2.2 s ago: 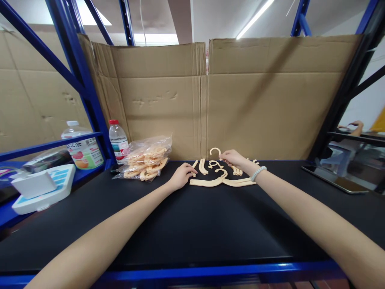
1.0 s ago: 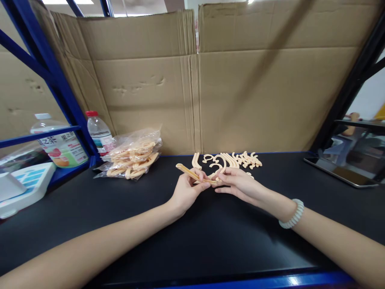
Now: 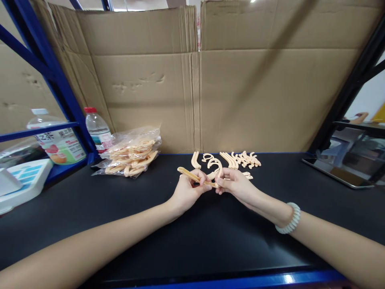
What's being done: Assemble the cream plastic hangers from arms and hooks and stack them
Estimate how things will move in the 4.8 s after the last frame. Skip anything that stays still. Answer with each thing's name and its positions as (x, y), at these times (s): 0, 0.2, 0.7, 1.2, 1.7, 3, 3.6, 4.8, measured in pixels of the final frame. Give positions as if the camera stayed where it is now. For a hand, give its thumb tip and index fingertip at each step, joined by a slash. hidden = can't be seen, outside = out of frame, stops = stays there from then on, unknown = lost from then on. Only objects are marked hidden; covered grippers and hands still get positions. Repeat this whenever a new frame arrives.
cream plastic hanger hook: (217, 164) (218, 164) (221, 164) (220, 163) (215, 162) (207, 164) (205, 167) (210, 150)
cream plastic hanger arm: (193, 176) (194, 176) (195, 176) (193, 172) (192, 170) (191, 170) (191, 170) (188, 162)
cream plastic hanger arm: (226, 158) (226, 158) (226, 158) (226, 158) (225, 157) (221, 159) (222, 164) (232, 168)
left hand: (213, 188)/(202, 187) (214, 187)/(203, 186) (217, 186)/(206, 187) (214, 182)/(204, 171) (214, 183)/(205, 176) (212, 182)/(198, 172) (212, 186)/(200, 174) (192, 166)/(190, 162)
right hand: (212, 180)/(219, 183) (212, 182)/(219, 182) (214, 181)/(221, 182) (211, 178)/(218, 182) (230, 166)/(226, 165) (216, 179)/(217, 170) (213, 182)/(214, 175) (234, 169)/(238, 168)

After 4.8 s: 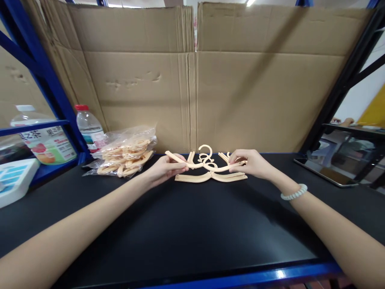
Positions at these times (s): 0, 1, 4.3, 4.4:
cream plastic hanger hook: (206, 150) (210, 167) stops
cream plastic hanger arm: (183, 162) (192, 184) (189, 184) (189, 184)
cream plastic hanger arm: (227, 168) (227, 184) stops
left hand: (188, 166)/(186, 162) (188, 186)/(191, 179) (191, 185)/(198, 181) (191, 185)/(197, 181)
right hand: (229, 169)/(233, 167) (233, 185)/(231, 174) unknown

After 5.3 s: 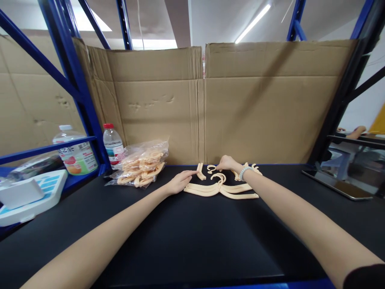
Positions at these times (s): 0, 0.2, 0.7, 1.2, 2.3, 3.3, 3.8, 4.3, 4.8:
cream plastic hanger hook: (212, 167) (214, 162) (227, 164) (235, 173) (227, 178) (229, 179) (226, 177) (220, 176) (219, 176)
cream plastic hanger arm: (199, 171) (199, 171) (191, 169) (200, 160) (203, 189) (205, 187) (204, 183) (203, 182) (201, 182)
left hand: (191, 176)/(199, 173) (190, 177)/(199, 173) (191, 178)/(194, 180) (203, 171)/(203, 171) (221, 196)/(211, 196) (226, 198)/(214, 198) (227, 196)/(216, 192) (225, 195)/(215, 191) (223, 194)/(213, 189)
right hand: (216, 165)/(218, 166) (218, 162)/(222, 165) (231, 172)/(233, 174) (228, 186)/(229, 188) (224, 191)/(222, 193) (222, 194)/(228, 196) (223, 191)/(221, 190) (237, 177)/(233, 178) (238, 165)/(234, 163)

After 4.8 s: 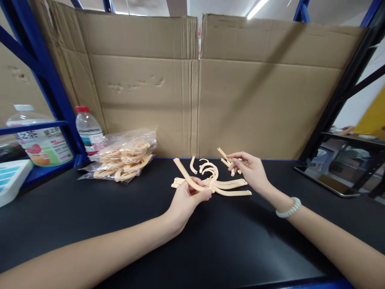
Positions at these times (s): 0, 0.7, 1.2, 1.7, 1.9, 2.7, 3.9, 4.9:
cream plastic hanger hook: (210, 172) (205, 170) (204, 174) (201, 178) (201, 178) (202, 177) (199, 159) (207, 174)
cream plastic hanger arm: (189, 179) (189, 178) (190, 177) (190, 177) (191, 176) (192, 177) (180, 166) (190, 195)
cream plastic hanger arm: (226, 157) (221, 162) (222, 170) (221, 173) (221, 173) (219, 176) (225, 178) (228, 198)
left hand: (214, 193)/(203, 186) (211, 192)/(199, 181) (213, 194)/(201, 181) (213, 195)/(201, 184) (213, 195)/(202, 184) (211, 198)/(201, 187) (196, 173)/(189, 171) (182, 197)/(178, 193)
right hand: (232, 159)/(227, 158) (222, 180)/(220, 167) (215, 189)/(213, 183) (214, 191)/(213, 184) (214, 191)/(212, 186) (213, 194)/(211, 189) (226, 183)/(226, 179) (237, 202)/(241, 198)

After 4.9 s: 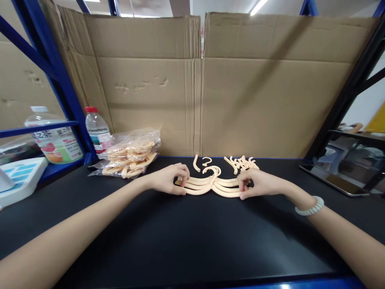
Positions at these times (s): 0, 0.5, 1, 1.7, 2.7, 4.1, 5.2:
cream plastic hanger arm: (194, 192) (203, 189) (202, 192) (204, 188) (202, 186) (201, 187) (193, 189)
cream plastic hanger arm: (230, 194) (228, 190) (224, 194) (223, 188) (220, 185) (223, 187) (230, 189)
left hand: (186, 193)/(181, 190) (199, 193)/(204, 184) (206, 193)/(205, 180) (202, 189)/(209, 182) (200, 186)/(205, 180) (199, 190)/(203, 187) (197, 162)/(194, 158)
right hand: (240, 199)/(244, 195) (237, 190)/(231, 182) (225, 189)/(224, 175) (227, 191)/(222, 179) (224, 187)/(219, 176) (226, 179)/(221, 177) (201, 162)/(203, 161)

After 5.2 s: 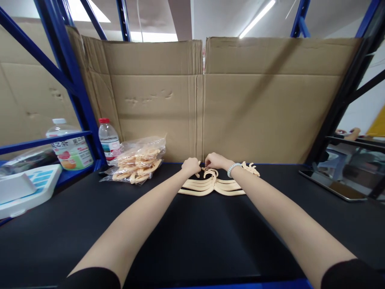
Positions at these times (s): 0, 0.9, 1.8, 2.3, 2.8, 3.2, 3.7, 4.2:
cream plastic hanger hook: (206, 166) (212, 154) (224, 184) (222, 174) (227, 173) (222, 176) (223, 177) (225, 177)
cream plastic hanger arm: (198, 170) (200, 166) (199, 184) (198, 186) (197, 188) (198, 192) (198, 193) (198, 184)
left hand: (200, 168)/(197, 165) (201, 171)/(200, 172) (206, 181)/(201, 184) (216, 196)/(205, 189) (215, 196)/(206, 193) (216, 196)/(209, 196) (217, 200)/(208, 199) (217, 195)/(207, 189)
right hand: (204, 168)/(206, 167) (215, 155)/(212, 156) (225, 181)/(221, 187) (220, 191)/(224, 180) (220, 188)/(219, 189) (218, 189)/(218, 192) (215, 190)/(220, 194) (215, 190)/(219, 192)

